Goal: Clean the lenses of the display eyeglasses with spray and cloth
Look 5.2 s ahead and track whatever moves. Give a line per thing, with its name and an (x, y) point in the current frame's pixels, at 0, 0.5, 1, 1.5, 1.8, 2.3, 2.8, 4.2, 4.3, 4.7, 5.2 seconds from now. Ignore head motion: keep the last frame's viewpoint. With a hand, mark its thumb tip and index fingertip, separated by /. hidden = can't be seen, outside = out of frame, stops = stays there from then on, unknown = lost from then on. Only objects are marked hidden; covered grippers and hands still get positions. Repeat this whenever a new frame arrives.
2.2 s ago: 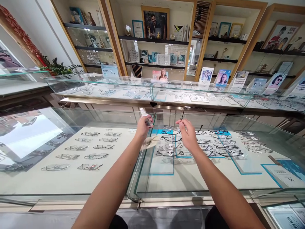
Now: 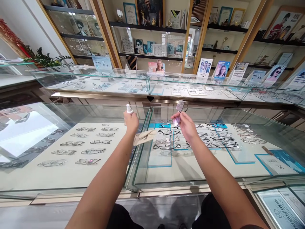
black half-rim eyeglasses: (179, 113) (179, 114) (179, 113) (179, 113) (178, 113) (179, 114) (178, 113) (171, 120) (171, 120) (169, 121) (168, 121)
beige cleaning cloth: (145, 136) (145, 136) (145, 136) (145, 138) (143, 138) (143, 133) (145, 128) (163, 117) (163, 118) (166, 118) (165, 119)
left hand: (135, 114)/(132, 113) (135, 118)/(132, 118) (132, 109)/(126, 106) (151, 134)/(151, 132) (147, 136)/(149, 132) (145, 121)/(146, 122) (148, 121)/(145, 122) (164, 114)/(162, 115) (159, 111)/(163, 115) (167, 116)/(166, 115) (169, 117)/(167, 121)
right hand: (180, 112)/(176, 117) (180, 112)/(176, 117) (180, 112)/(176, 117) (179, 112)/(176, 117) (179, 113)/(176, 117) (179, 113)/(176, 117) (179, 113)/(176, 118) (168, 121)/(167, 127) stops

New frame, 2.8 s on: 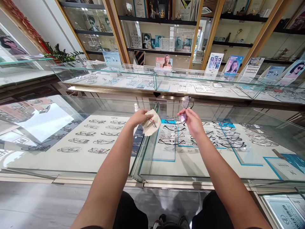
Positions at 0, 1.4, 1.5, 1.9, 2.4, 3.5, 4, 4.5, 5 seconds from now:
black half-rim eyeglasses: (184, 109) (177, 116) (177, 116) (176, 117) (174, 116) (174, 119) (173, 120) (175, 118) (171, 122)
beige cleaning cloth: (151, 123) (170, 111) (170, 113) (173, 112) (173, 114) (170, 114) (170, 116) (172, 114) (170, 116)
left hand: (155, 116)/(151, 116) (171, 109)/(169, 111) (166, 106)/(169, 110) (173, 111)/(172, 111) (176, 113)/(173, 116) (175, 113)/(175, 112) (171, 109)/(173, 115) (177, 115)/(175, 115) (172, 109)/(171, 117)
right hand: (185, 109)/(182, 114) (175, 116)/(173, 123) (175, 116)/(173, 123) (174, 117)/(173, 124) (175, 117)/(174, 123) (172, 119)/(173, 127) (172, 120)/(173, 128) (174, 119)/(174, 126) (168, 122)/(168, 130)

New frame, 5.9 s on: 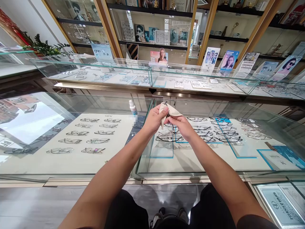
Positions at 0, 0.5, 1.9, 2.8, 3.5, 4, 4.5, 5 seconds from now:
black half-rim eyeglasses: (169, 116) (171, 115) (168, 117) (179, 106) (175, 108) (173, 108) (174, 107) (175, 109)
beige cleaning cloth: (167, 111) (169, 111) (169, 111) (172, 118) (169, 118) (167, 118) (170, 115) (170, 119)
left hand: (169, 107)/(169, 113) (170, 111)/(172, 108) (164, 102)/(167, 110) (171, 107)/(176, 113) (174, 111)/(174, 117) (174, 110)/(172, 115) (178, 117)/(175, 115) (175, 111)/(176, 113)
right hand: (167, 118)/(164, 125) (170, 115)/(167, 120) (166, 117)/(166, 118) (180, 108)/(178, 108) (175, 111)/(174, 111) (172, 113)/(169, 109) (176, 110)/(171, 108) (174, 111)/(172, 113)

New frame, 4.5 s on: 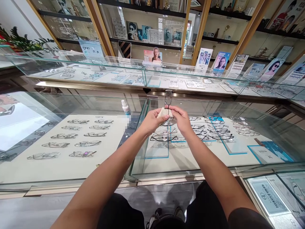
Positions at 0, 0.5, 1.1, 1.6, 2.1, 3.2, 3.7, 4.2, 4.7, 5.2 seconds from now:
black half-rim eyeglasses: (168, 107) (169, 108) (170, 109) (182, 103) (168, 116) (162, 118) (165, 116) (153, 125) (153, 125) (155, 122)
beige cleaning cloth: (164, 115) (164, 118) (164, 120) (162, 113) (155, 123) (148, 134) (156, 127) (150, 128) (148, 128) (149, 123)
left hand: (172, 116)/(169, 115) (169, 110)/(170, 113) (169, 111)/(168, 116) (155, 100)/(161, 106) (156, 106)/(156, 114) (161, 124)/(152, 126) (158, 111)/(158, 119) (154, 123)/(155, 125) (153, 116)/(156, 122) (156, 115)/(156, 117)
right hand: (170, 110)/(166, 107) (168, 110)/(166, 112) (169, 109)/(168, 111) (182, 102)/(182, 104) (171, 116)/(166, 118) (168, 121)/(165, 124) (164, 118)/(161, 120) (158, 127)/(153, 130) (158, 126)/(152, 127) (159, 124)/(154, 123)

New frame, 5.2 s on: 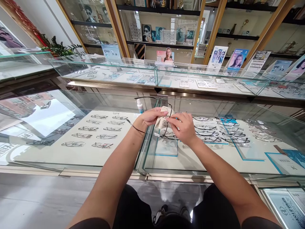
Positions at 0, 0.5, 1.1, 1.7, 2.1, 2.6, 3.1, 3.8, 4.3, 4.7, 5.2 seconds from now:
black half-rim eyeglasses: (168, 120) (174, 119) (176, 118) (173, 118) (177, 109) (192, 108) (190, 111) (182, 94) (182, 100) (183, 99) (178, 90)
beige cleaning cloth: (162, 121) (168, 113) (171, 116) (167, 116) (158, 115) (157, 118) (157, 121) stops
left hand: (168, 113)/(168, 115) (173, 109)/(172, 109) (175, 116)/(174, 114) (174, 105)/(168, 116) (166, 104)/(160, 110) (165, 105)/(165, 105) (183, 118)/(185, 116) (167, 102)/(167, 101) (169, 104)/(171, 103) (169, 102)/(167, 100) (162, 87)/(160, 85)
right hand: (171, 122)/(167, 121) (174, 115)/(173, 117) (175, 116)/(176, 119) (173, 116)/(174, 120) (183, 109)/(184, 111) (194, 102)/(194, 103) (193, 101)/(192, 102) (200, 100)/(199, 96) (197, 100)/(196, 99) (198, 100)/(197, 99) (197, 93)/(194, 91)

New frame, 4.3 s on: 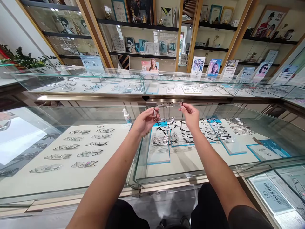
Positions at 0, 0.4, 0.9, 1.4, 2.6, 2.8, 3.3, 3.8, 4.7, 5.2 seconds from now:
black half-rim eyeglasses: (168, 106) (168, 106) (162, 98) (160, 76) (161, 77) (161, 77) (161, 78) (162, 77) stops
left hand: (156, 111)/(158, 110) (155, 110)/(154, 108) (147, 97)/(145, 95) (138, 75)/(135, 70) (153, 83)/(140, 72) (154, 83)/(141, 73) (155, 83)/(141, 74) stops
right hand: (181, 106)/(180, 105) (182, 106)/(181, 105) (179, 100)/(176, 98) (186, 78)/(183, 76) (174, 83)/(179, 70) (173, 83)/(179, 72) (174, 83)/(179, 73) (175, 83)/(179, 72) (174, 82)/(180, 70) (175, 81)/(182, 68)

